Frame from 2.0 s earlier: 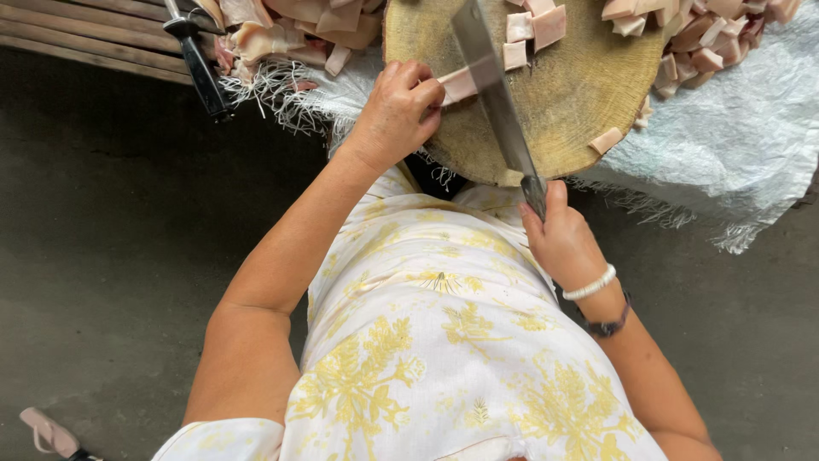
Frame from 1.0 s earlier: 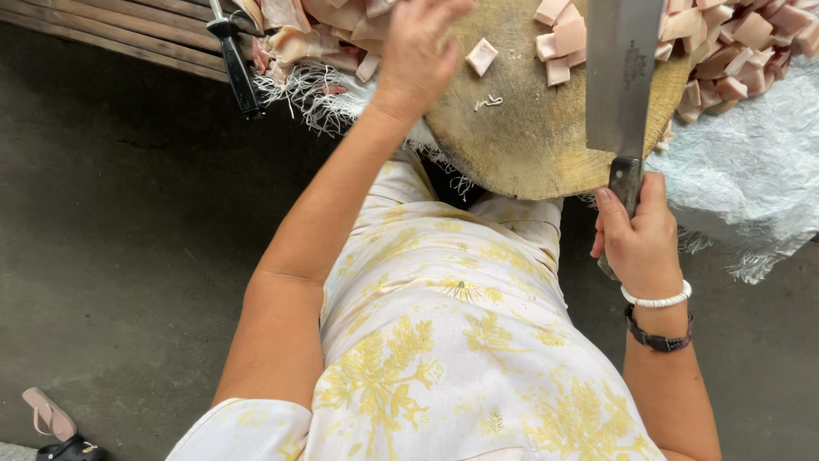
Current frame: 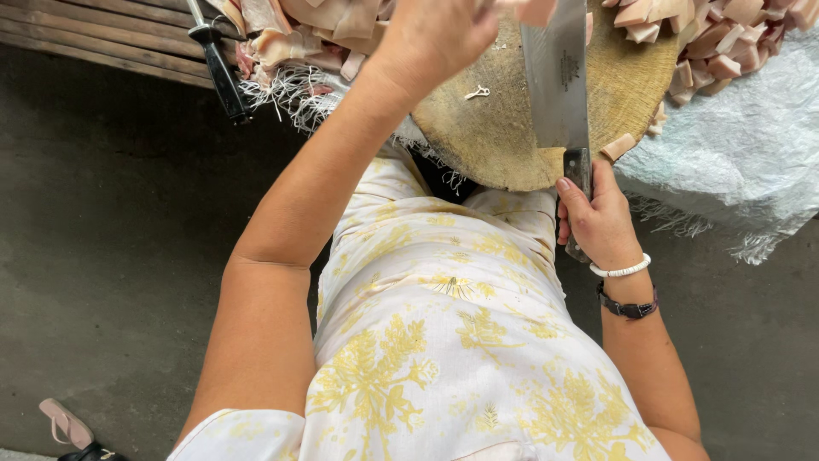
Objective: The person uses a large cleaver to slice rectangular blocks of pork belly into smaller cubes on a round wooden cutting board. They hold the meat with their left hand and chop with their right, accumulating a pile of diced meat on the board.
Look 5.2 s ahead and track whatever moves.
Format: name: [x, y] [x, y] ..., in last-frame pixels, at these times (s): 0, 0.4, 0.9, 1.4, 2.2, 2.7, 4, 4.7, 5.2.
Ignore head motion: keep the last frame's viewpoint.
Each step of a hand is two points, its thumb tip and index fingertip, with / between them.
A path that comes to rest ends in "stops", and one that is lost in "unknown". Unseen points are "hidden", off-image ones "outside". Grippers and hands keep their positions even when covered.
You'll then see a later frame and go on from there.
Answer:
large steel cleaver with black handle: [561, 90] [545, 91] [507, 95] [518, 108] [574, 106] [511, 106] [510, 89] [485, 96] [501, 89]
pink pork belly strip: hidden [465, 55] [460, 64] [448, 64] [469, 54] [455, 58] [455, 70] [450, 86] [452, 55]
right hand: [559, 181]/[566, 175] [550, 187]/[564, 176] [522, 196]/[549, 180] [543, 213]/[569, 191] [566, 203]/[580, 191] [540, 207]/[561, 190] [538, 196]/[552, 190] [520, 203]/[530, 194] [528, 203]/[541, 195]

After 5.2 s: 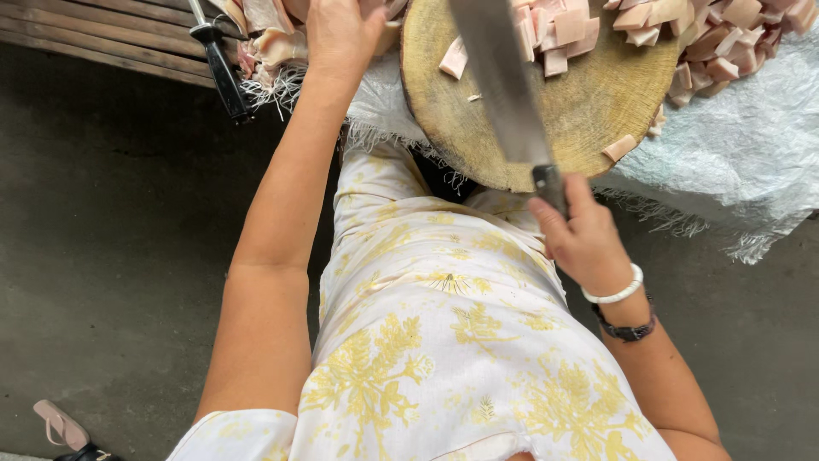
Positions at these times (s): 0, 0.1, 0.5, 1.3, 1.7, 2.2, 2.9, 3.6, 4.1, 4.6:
large steel cleaver with black handle: [505, 92] [470, 106] [573, 85] [635, 86] [602, 84] [585, 87] [504, 98] [499, 96] [579, 78] [555, 82]
long pale pork belly strip: hidden hidden hidden [467, 75] [469, 82] [471, 88] [470, 87] [459, 85] [487, 38] hidden
small heap of diced pork: [558, 31] [558, 31] [558, 31] [558, 31] [558, 31] [558, 31] [558, 31] [558, 31] [578, 24] [593, 19]
left hand: [382, 10]/outside [384, 15]/outside [385, 1]/[373, 1] [427, 89]/[427, 75] [437, 87]/[438, 78] [448, 89]/[447, 77] [452, 101]/[448, 77] [449, 104]/[439, 83] [410, 4]/[411, 4] [402, 7]/[404, 6]
right hand: [533, 205]/[545, 197] [516, 213]/[526, 201] [574, 167]/[584, 169] [592, 175]/[617, 178] [586, 181]/[601, 173] [576, 185]/[593, 180] [526, 198]/[548, 174] [521, 199]/[535, 195] [573, 182]/[586, 174] [560, 180]/[568, 175]

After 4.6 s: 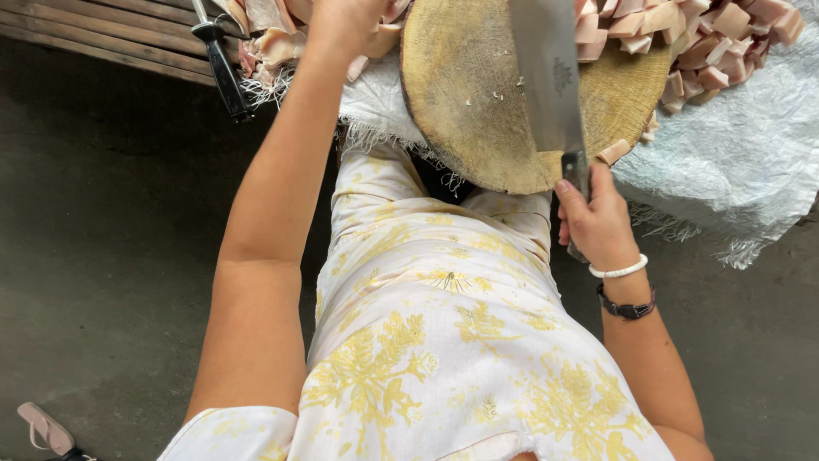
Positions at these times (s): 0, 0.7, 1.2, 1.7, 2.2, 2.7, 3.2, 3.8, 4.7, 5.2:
large steel cleaver with black handle: [553, 90] [549, 95] [514, 99] [489, 98] [478, 99] [580, 78] [477, 92] [553, 76] [594, 75] [574, 81]
pink pork belly strip: hidden [479, 65] [471, 67] [454, 72] [450, 64] [450, 64] hidden hidden hidden hidden
small heap of diced pork: [591, 28] [566, 30] stops
left hand: [405, 13]/[407, 12] [439, 100]/[444, 86] [439, 96]/[443, 86] [438, 97]/[437, 85] [420, 90]/[415, 73] [441, 30]/[438, 23] outside [468, 76]/[464, 50] [436, 77]/[439, 60] [448, 80]/[442, 65]
right hand: [557, 185]/[565, 181] [553, 188]/[580, 173] [532, 196]/[557, 180] [515, 193]/[537, 179] [509, 195]/[532, 184] [575, 176]/[583, 172] [517, 203]/[528, 197] [552, 169]/[564, 160] [570, 183]/[591, 170] [562, 185]/[583, 171]

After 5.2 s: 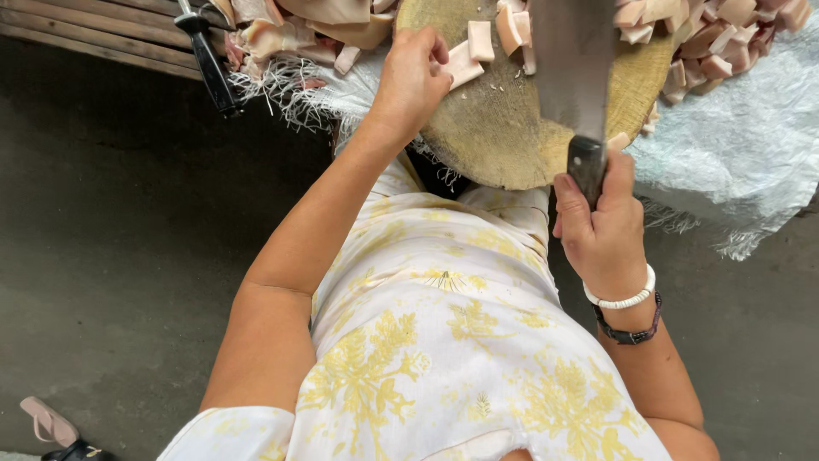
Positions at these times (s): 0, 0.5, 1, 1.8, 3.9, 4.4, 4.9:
large steel cleaver with black handle: [573, 77] [501, 89] [505, 95] [559, 80] hidden [570, 19] [574, 72]
pink pork belly strip: [461, 65] [451, 75] [471, 78] [459, 75] hidden hidden hidden
left hand: [443, 73]/[436, 57] [433, 72]/[427, 51] [462, 91]/[456, 61] [436, 75]/[429, 49] [463, 97]/[472, 80] unknown
right hand: [560, 185]/[582, 170] [526, 191]/[537, 184] [523, 201]/[549, 186] [553, 187]/[580, 167] unknown

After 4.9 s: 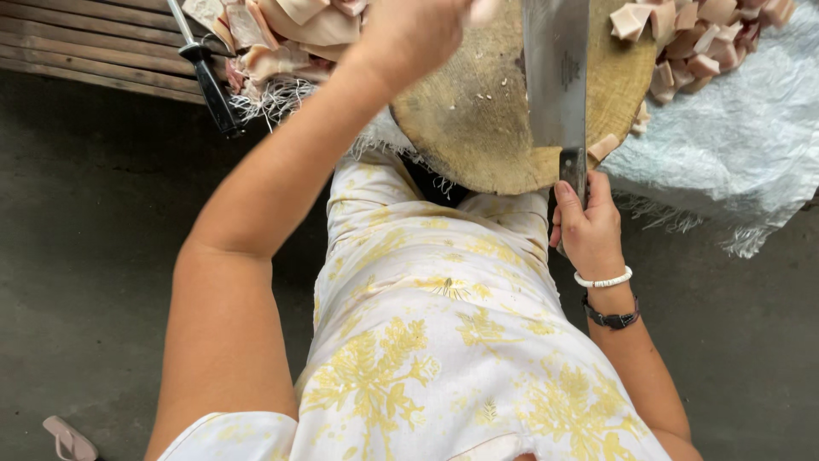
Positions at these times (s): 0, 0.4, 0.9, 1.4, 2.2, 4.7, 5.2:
large steel cleaver with black handle: [559, 87] [526, 91] [516, 98] [499, 100] [535, 90] [543, 82] [594, 91]
pink pork belly strip: [482, 10] [469, 95] [459, 95] [452, 99] [458, 95] hidden hidden
pale pork belly strip: hidden hidden hidden hidden hidden [417, 17] [452, 92]
left hand: [433, 44]/[439, 31] [436, 130]/[444, 114] [436, 134]/[441, 123] [439, 133]/[443, 125] [441, 120]/[442, 113] outside [419, 102]/[417, 92]
right hand: [560, 186]/[563, 183] [540, 186]/[557, 172] [543, 195]/[563, 181] [531, 194]/[552, 180] [554, 181]/[571, 171] [552, 176]/[559, 170] [557, 195]/[586, 183]

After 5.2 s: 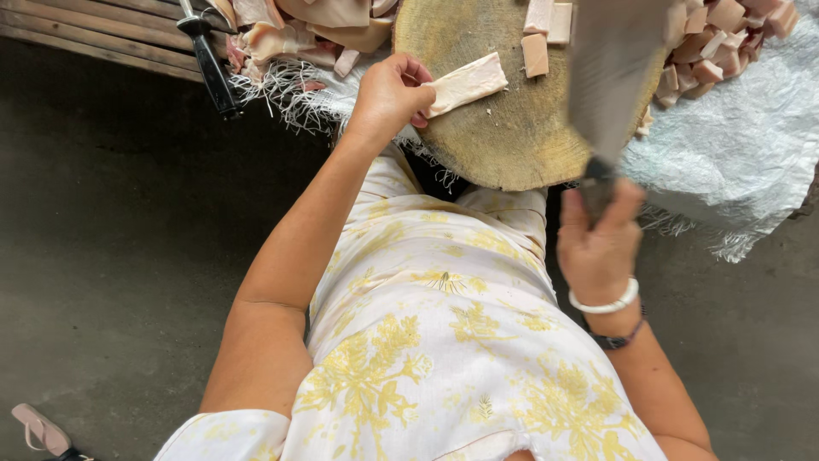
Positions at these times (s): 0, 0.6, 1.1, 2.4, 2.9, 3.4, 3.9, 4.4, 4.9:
large steel cleaver with black handle: [612, 90] [494, 98] [486, 97] [543, 85] [478, 93] [555, 75] [617, 73] [590, 67] [578, 72]
pale pork belly strip: [465, 85] [459, 92] [456, 96] [499, 65] [499, 65] hidden hidden hidden hidden
pale pork belly strip: hidden hidden hidden hidden hidden [463, 4] [453, 70] [469, 60] [457, 73]
left hand: [430, 93]/[428, 83] [437, 95]/[435, 86] [446, 94]/[431, 82] [463, 63]/[465, 58] unknown
right hand: [568, 193]/[598, 182] [531, 199]/[555, 184] [522, 200]/[547, 184] [553, 188]/[564, 181] [522, 201]/[535, 191] [567, 168]/[575, 165] [578, 176]/[601, 173] [569, 174]/[586, 166] [562, 177]/[583, 174]

